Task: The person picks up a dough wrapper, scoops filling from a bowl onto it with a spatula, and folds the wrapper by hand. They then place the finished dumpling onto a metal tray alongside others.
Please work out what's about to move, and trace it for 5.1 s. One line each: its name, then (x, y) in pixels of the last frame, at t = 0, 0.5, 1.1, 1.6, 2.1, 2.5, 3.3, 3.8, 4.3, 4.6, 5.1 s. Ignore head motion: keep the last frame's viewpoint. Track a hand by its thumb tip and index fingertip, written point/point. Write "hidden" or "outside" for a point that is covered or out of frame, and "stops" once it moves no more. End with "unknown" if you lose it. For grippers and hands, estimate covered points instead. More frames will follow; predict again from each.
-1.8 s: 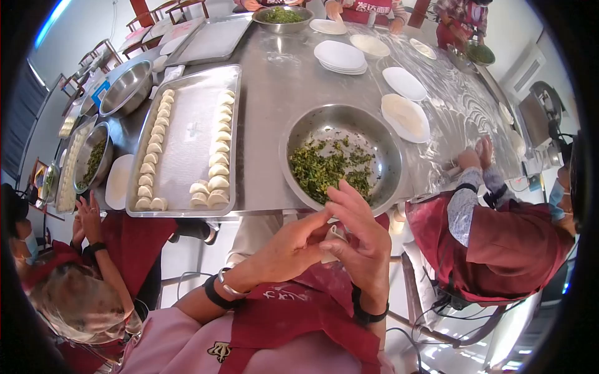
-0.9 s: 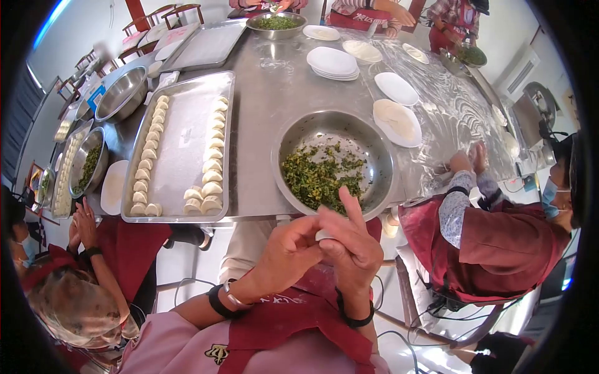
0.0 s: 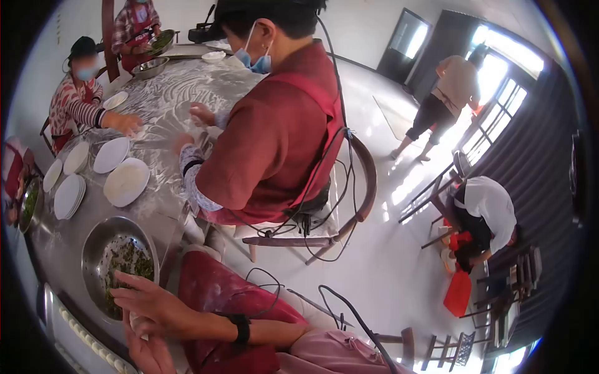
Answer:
folded dumpling: (139, 325) (149, 322) (180, 305) (180, 316) (145, 319) (143, 327) (159, 332) (167, 338) (156, 331) (149, 326) (157, 336)
left hand: (148, 334)/(129, 304) (134, 318)/(139, 302) (170, 304)/(180, 282) (164, 313)/(164, 288) (135, 325)/(133, 297) (133, 328)/(132, 301) (131, 325)/(144, 313) (133, 324)/(147, 317) (132, 327)/(146, 312) (138, 336)/(147, 310) (142, 337)/(153, 316)
right hand: (138, 323)/(127, 309) (150, 319)/(135, 297) (178, 297)/(173, 282) (178, 305)/(166, 286) (145, 323)/(137, 308) (142, 325)/(136, 315) (159, 331)/(154, 324) (168, 336)/(163, 332) (162, 331)/(158, 326) (152, 325)/(146, 319) (151, 333)/(144, 327)

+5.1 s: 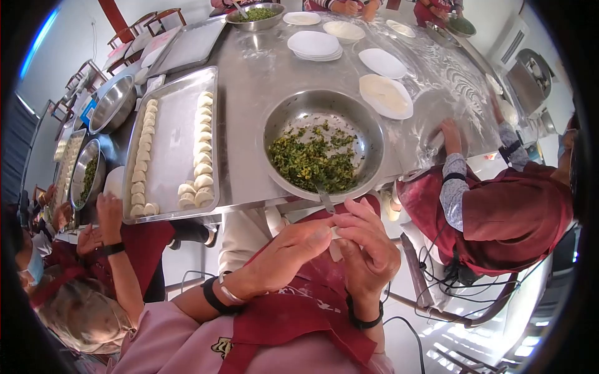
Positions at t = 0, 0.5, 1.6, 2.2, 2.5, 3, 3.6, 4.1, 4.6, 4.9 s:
folded dumpling: (335, 245) (330, 251) (326, 238) (323, 231) (322, 226) (233, 173) (178, 142) (184, 172) stops
left hand: (324, 231)/(342, 222) (323, 232)/(342, 242) (315, 220)/(344, 211) (310, 209)/(341, 207) (313, 209)/(335, 205) (232, 181)/(246, 163) (180, 145)/(184, 137) (184, 172)/(188, 165) (185, 175)/(188, 167) (184, 177)/(190, 169)
right hand: (335, 237)/(340, 228) (328, 240)/(333, 232) (318, 241)/(325, 218) (316, 234)/(330, 205) (313, 227)/(326, 207) (363, 211)/(359, 196) (366, 203)/(353, 197) (347, 200)/(336, 197) (352, 202)/(342, 200) (362, 199)/(352, 198)

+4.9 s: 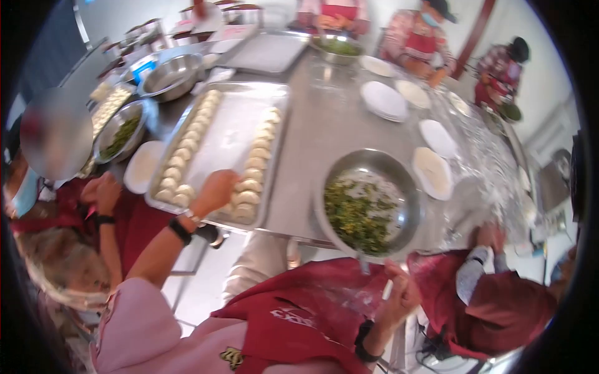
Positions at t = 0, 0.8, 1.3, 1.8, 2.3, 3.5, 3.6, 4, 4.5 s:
steel bowl of green filling: (368, 204) (373, 203) (358, 169) (359, 165) (359, 165) (358, 167) (360, 164) (369, 158) (369, 158)
white plate dusted with flour: (432, 173) (432, 173) (432, 173) (434, 175) (433, 179) (415, 220) (411, 224) (410, 220) (416, 211)
small pile of dough wrappers: (431, 169) (431, 169) (431, 169) (432, 172) (429, 175) (413, 214) (409, 218) (408, 214) (415, 206)
left hand: (230, 187)/(238, 181) (312, 232)/(317, 222) (326, 220)/(325, 214) (328, 221)/(332, 212) (326, 223)/(331, 214) (327, 204)/(329, 188) (332, 202)/(333, 186) (328, 215)/(330, 197) (328, 222)/(331, 210)
right hand: (402, 275)/(391, 270) (401, 252)/(395, 249) (392, 210)/(384, 211) (432, 189)/(427, 191) (429, 195)/(428, 195) (410, 243)/(410, 244) (406, 247)/(406, 247) (412, 245)/(410, 248) (432, 213)/(442, 210)

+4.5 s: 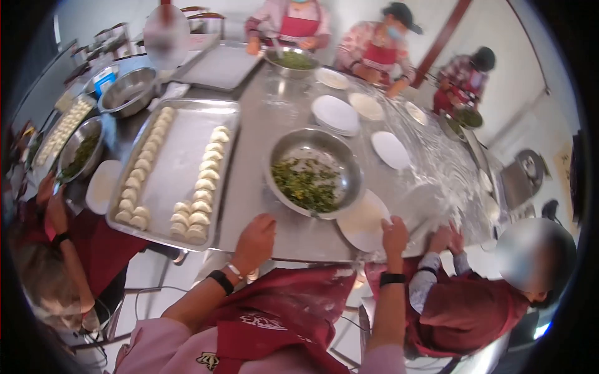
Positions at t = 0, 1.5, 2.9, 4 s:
steel bowl of green filling: (314, 173) (314, 173) (314, 173) (321, 184)
white plate dusted with flour: (365, 221) (385, 211) stops
small pile of dough wrappers: (366, 215) (379, 212) (256, 220) (257, 222)
left hand: (274, 236)/(276, 225) (271, 233)/(274, 224) (254, 227)/(256, 209) (262, 227)/(258, 214)
right hand: (383, 222)/(393, 218) (384, 216)/(393, 211) (313, 226)/(309, 226) (336, 221)/(329, 227)

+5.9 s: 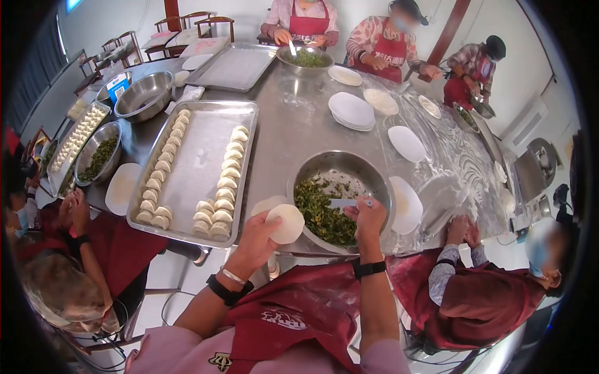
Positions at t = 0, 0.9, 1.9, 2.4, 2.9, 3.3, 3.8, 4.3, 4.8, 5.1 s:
metal spatula: (346, 203) (337, 205) (348, 202) (346, 203) (367, 216) (349, 222) (349, 223) (351, 230) (338, 249) hidden
round dough wrapper: (285, 223) (312, 195) (285, 199) (310, 201) (308, 207) (315, 217) (315, 223) (314, 223) (321, 227) (330, 231)
left hand: (280, 220)/(288, 211) (302, 179)/(317, 178) (276, 188)/(290, 186) (299, 185)/(315, 184) (296, 189)/(313, 190) (304, 200)/(321, 201) (301, 204)/(322, 205) (303, 207)/(320, 206) (313, 220)/(326, 212) (319, 224)/(333, 215)
right hand: (360, 197)/(357, 198) (353, 214)/(353, 210) (363, 199)/(359, 198) (367, 206)/(363, 202) (388, 218)/(384, 215) (372, 218)/(366, 217) (374, 221)/(367, 220) (383, 230)/(377, 227) (337, 260)/(341, 248) (339, 261)/(347, 245)

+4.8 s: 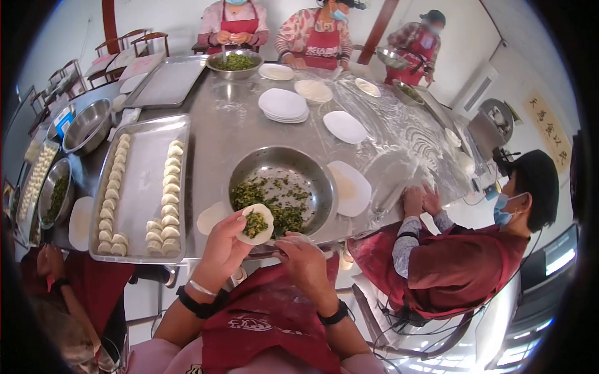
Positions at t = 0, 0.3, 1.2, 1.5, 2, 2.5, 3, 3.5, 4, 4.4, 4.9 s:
round dough wrapper: (255, 224) (262, 227) (271, 236) (272, 241) (271, 234) (276, 226) (277, 224) (277, 225) (276, 231) (270, 237) (271, 244)
left hand: (244, 219)/(258, 209) (249, 221)/(263, 210) (260, 231)/(275, 221) (263, 236)/(278, 227) (273, 241)/(277, 226) (269, 230)/(274, 215) (264, 233)/(268, 216) (268, 235)/(271, 219) (268, 240)/(271, 223) (267, 244)/(270, 227) (268, 248)/(270, 228)
right hand: (280, 254)/(282, 241) (279, 255)/(280, 237) (280, 246)/(283, 240) (284, 238)/(283, 231) (281, 234)/(282, 226) (294, 235)/(302, 216) (288, 233)/(294, 216) (286, 234)/(288, 221) (278, 237)/(283, 221) (274, 240)/(279, 234) (272, 246)/(276, 232)

